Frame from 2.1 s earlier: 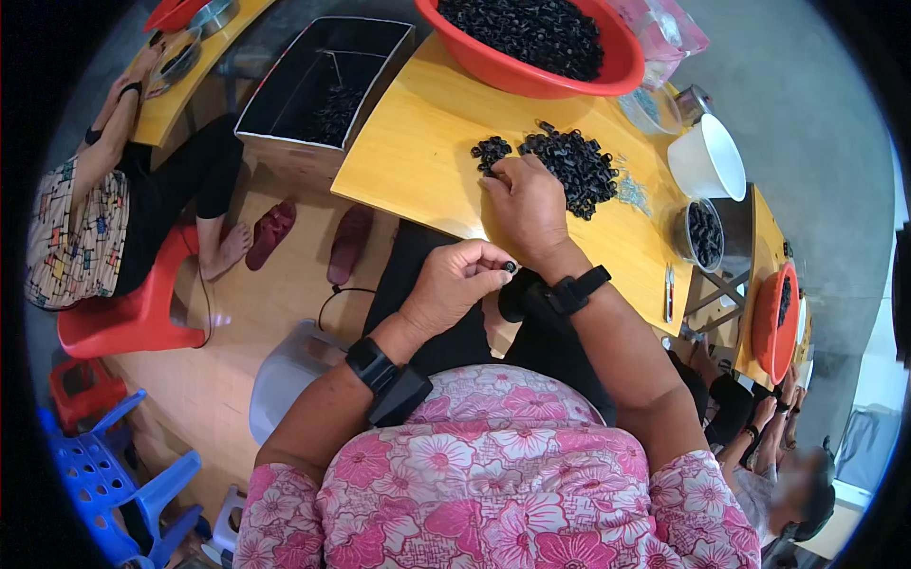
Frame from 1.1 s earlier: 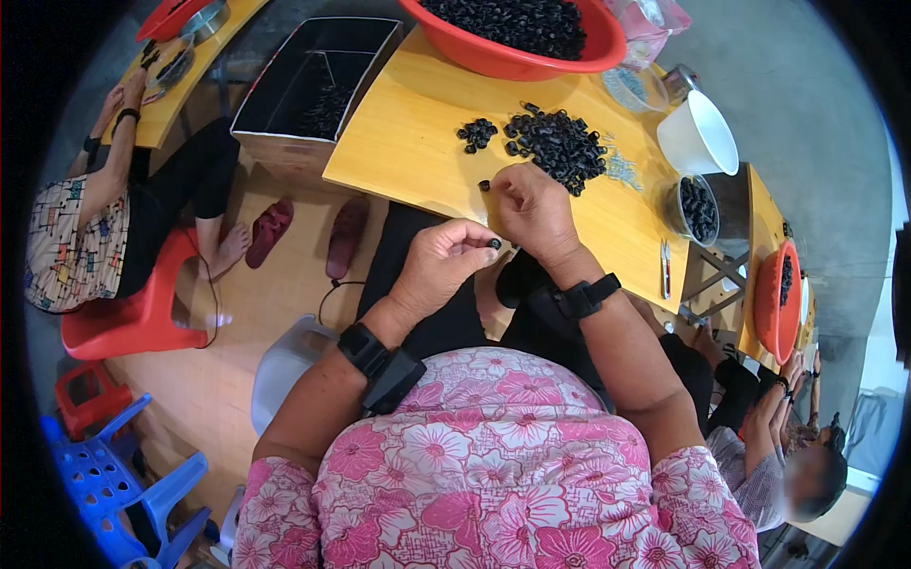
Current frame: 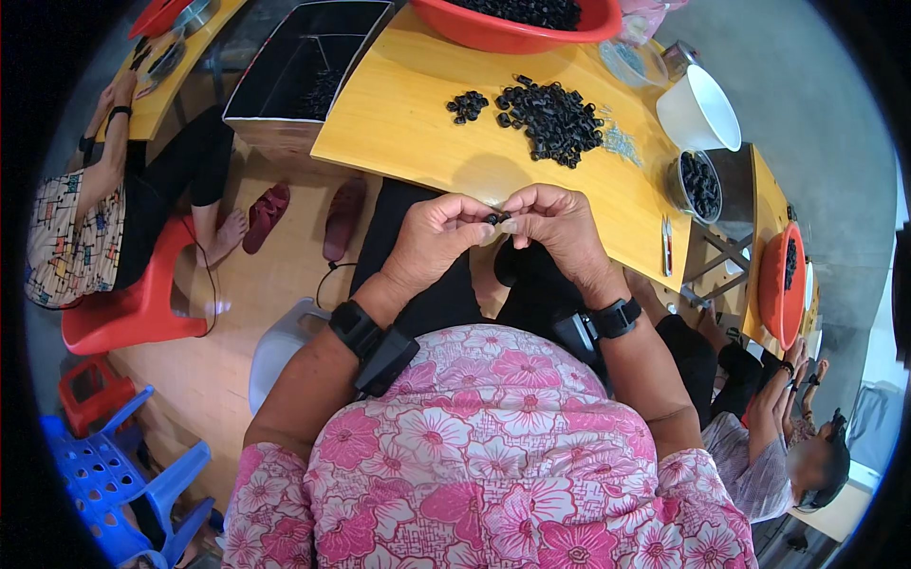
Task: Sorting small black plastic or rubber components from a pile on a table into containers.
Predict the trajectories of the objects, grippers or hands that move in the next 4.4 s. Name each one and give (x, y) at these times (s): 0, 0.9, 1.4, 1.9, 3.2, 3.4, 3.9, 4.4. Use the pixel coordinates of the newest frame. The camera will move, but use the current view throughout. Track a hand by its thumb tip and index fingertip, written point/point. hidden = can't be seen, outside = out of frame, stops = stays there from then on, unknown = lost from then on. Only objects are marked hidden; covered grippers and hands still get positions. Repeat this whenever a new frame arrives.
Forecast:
left hand: (488, 230)/(492, 217) (490, 234)/(493, 223) (489, 227)/(494, 222) (493, 224)/(496, 206) (488, 227)/(500, 197) (491, 232)/(500, 198) (498, 249)/(502, 205) (498, 246)/(500, 206)
right hand: (508, 221)/(506, 211) (504, 224)/(501, 218) (500, 240)/(501, 207) (496, 233)/(499, 202) (487, 243)/(490, 209) (496, 241)/(494, 207) stops

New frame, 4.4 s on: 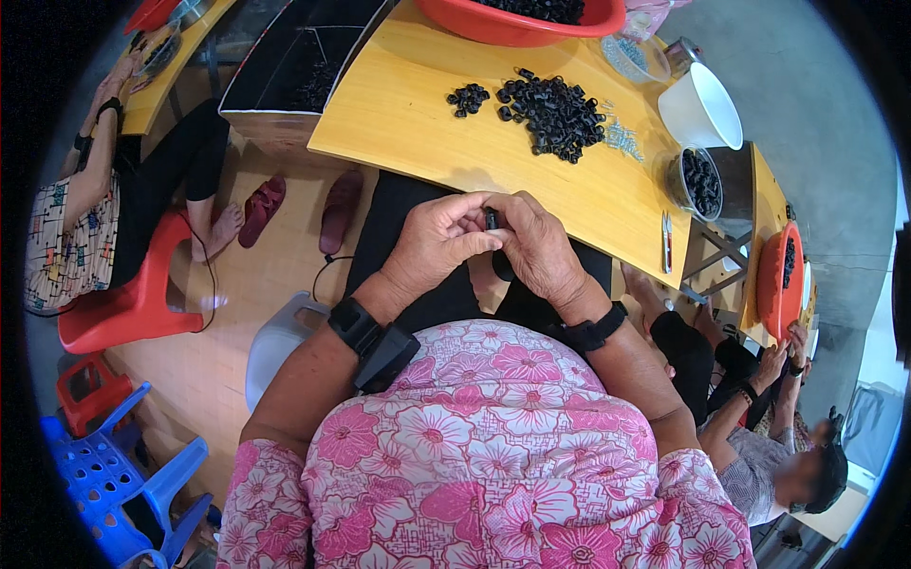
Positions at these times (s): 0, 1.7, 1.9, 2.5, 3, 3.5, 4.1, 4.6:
small black plastic clip piece: hidden hidden hidden (502, 142) (495, 203) (488, 219) stops
left hand: (498, 242)/(500, 202) (485, 234)/(500, 207) (487, 231)/(501, 207) (486, 221)/(496, 199) (483, 206)/(491, 203) (479, 220)/(492, 215) stops
right hand: (495, 236)/(489, 201) (569, 150)/(566, 135) (531, 135)/(524, 117) (517, 155)/(509, 142) (504, 214)/(502, 194) (494, 226)/(493, 210) (633, 166)/(636, 165) (627, 167)/(630, 167)

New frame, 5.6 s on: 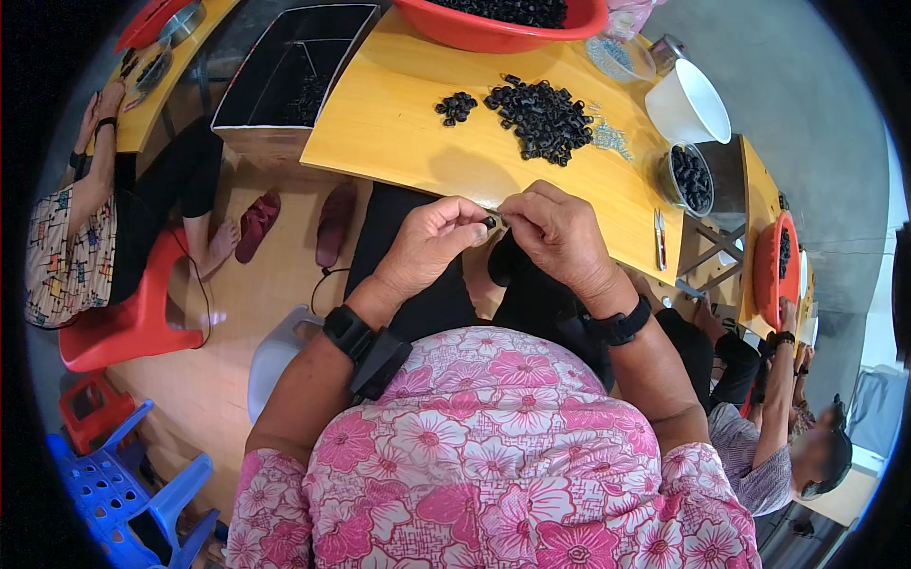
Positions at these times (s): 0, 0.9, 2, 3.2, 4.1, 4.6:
tiny metal spring: (500, 216) (487, 224) (560, 179) hidden hidden hidden
right hand: (515, 222)/(511, 212) (498, 230)/(493, 219) (570, 183)/(571, 176) (505, 221)/(491, 206) (503, 225)/(496, 213) (501, 230)/(492, 218)

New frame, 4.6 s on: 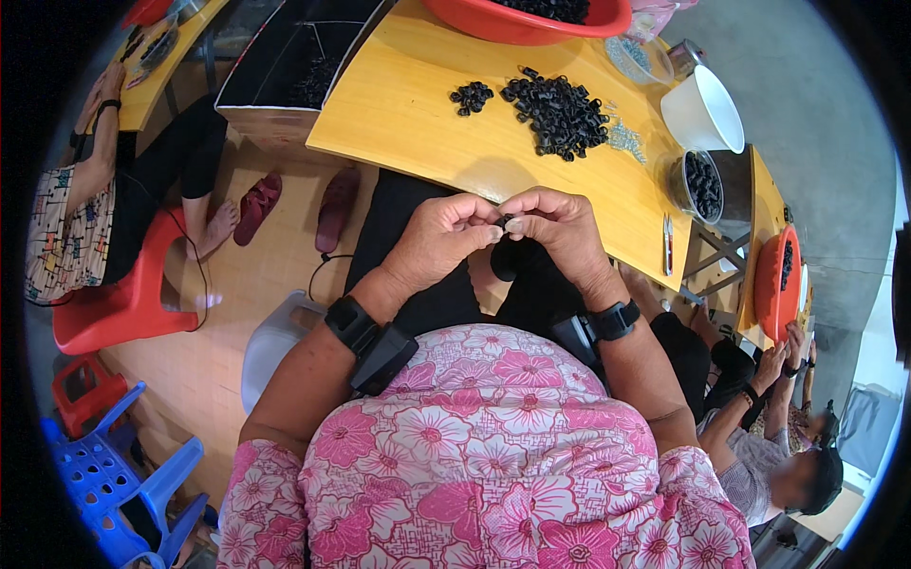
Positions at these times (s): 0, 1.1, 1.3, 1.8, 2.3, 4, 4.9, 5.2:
left hand: (495, 234)/(500, 228) (488, 221)/(495, 221) (489, 217)/(496, 220) (487, 212)/(494, 214) (492, 220)/(498, 224) (490, 225)/(491, 237) (495, 235)/(496, 235) (495, 233)/(498, 233)
right hand: (511, 226)/(502, 213) (500, 234)/(495, 203) (497, 233)/(497, 197) (495, 232)/(494, 196) (496, 232)/(497, 199) (491, 240)/(494, 207) (507, 221)/(494, 212) (509, 221)/(495, 215)

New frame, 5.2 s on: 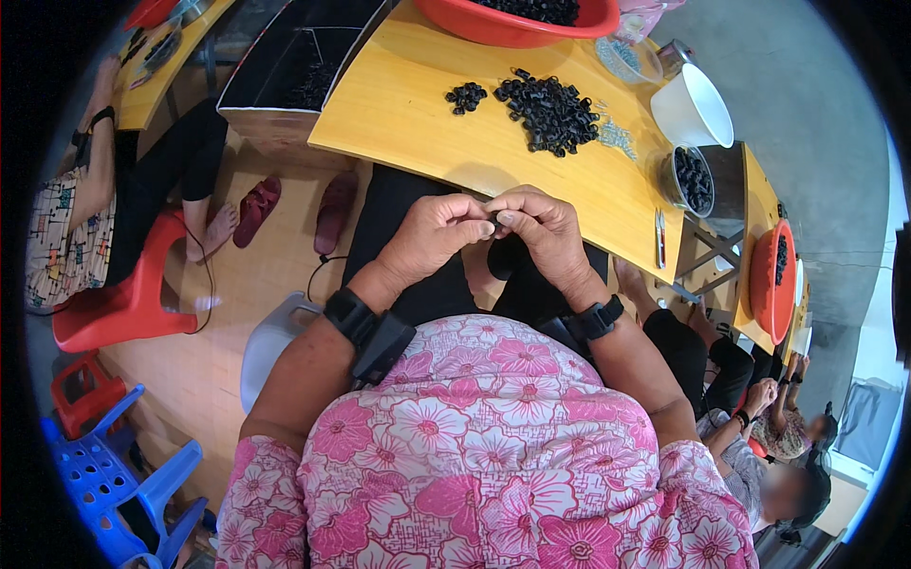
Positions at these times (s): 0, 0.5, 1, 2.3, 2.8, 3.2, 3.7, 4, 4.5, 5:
left hand: (489, 228)/(492, 228) (486, 221)/(488, 228) (485, 215)/(490, 224) (483, 226)/(485, 225) (483, 217)/(485, 222) (487, 226)/(489, 213) (494, 243)/(499, 193) (491, 227)/(496, 200) (483, 225)/(484, 218) (485, 226)/(485, 218)
right hand: (503, 216)/(489, 210) (492, 232)/(489, 204) (488, 231)/(491, 197) (502, 223)/(494, 210) (486, 233)/(488, 197) (489, 233)/(490, 201) (491, 234)/(486, 197) (491, 234)/(489, 200) (495, 234)/(490, 201) (499, 218)/(493, 206)

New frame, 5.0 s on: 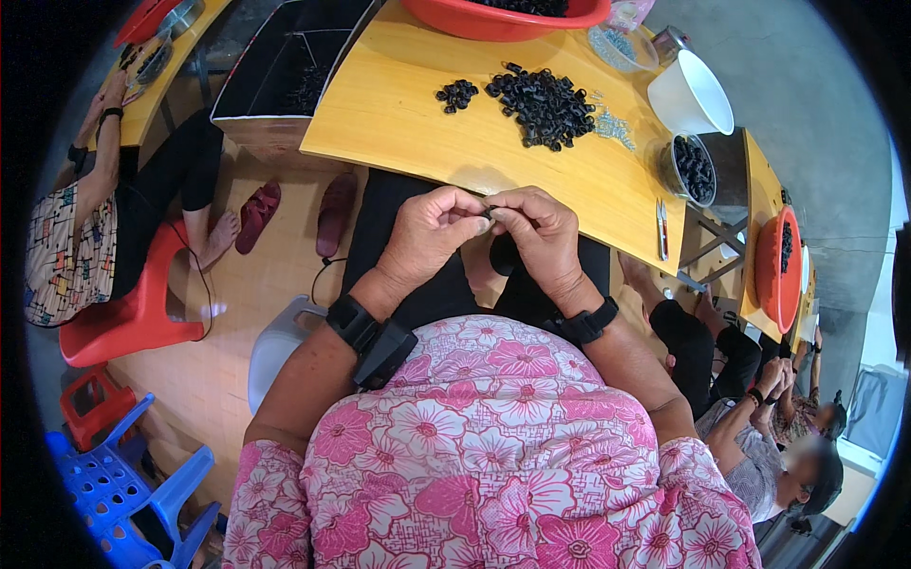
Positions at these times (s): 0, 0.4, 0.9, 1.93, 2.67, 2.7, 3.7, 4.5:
small black plastic clip piece: (488, 213) (487, 215) (489, 217) (489, 216) (485, 214) (485, 213) (697, 144) hidden
left hand: (482, 224)/(482, 215) (478, 222)/(481, 214) (480, 226)/(484, 216) (493, 247)/(497, 191) (494, 238)/(495, 195) (494, 237)/(494, 195) (468, 228)/(481, 204) (484, 221)/(496, 206)
right hand: (497, 215)/(490, 204) (499, 216)/(489, 207) (497, 218)/(490, 206) (487, 233)/(489, 197) (488, 230)/(483, 203) (487, 229)/(483, 203) (701, 151)/(709, 143) (524, 109)/(518, 102)

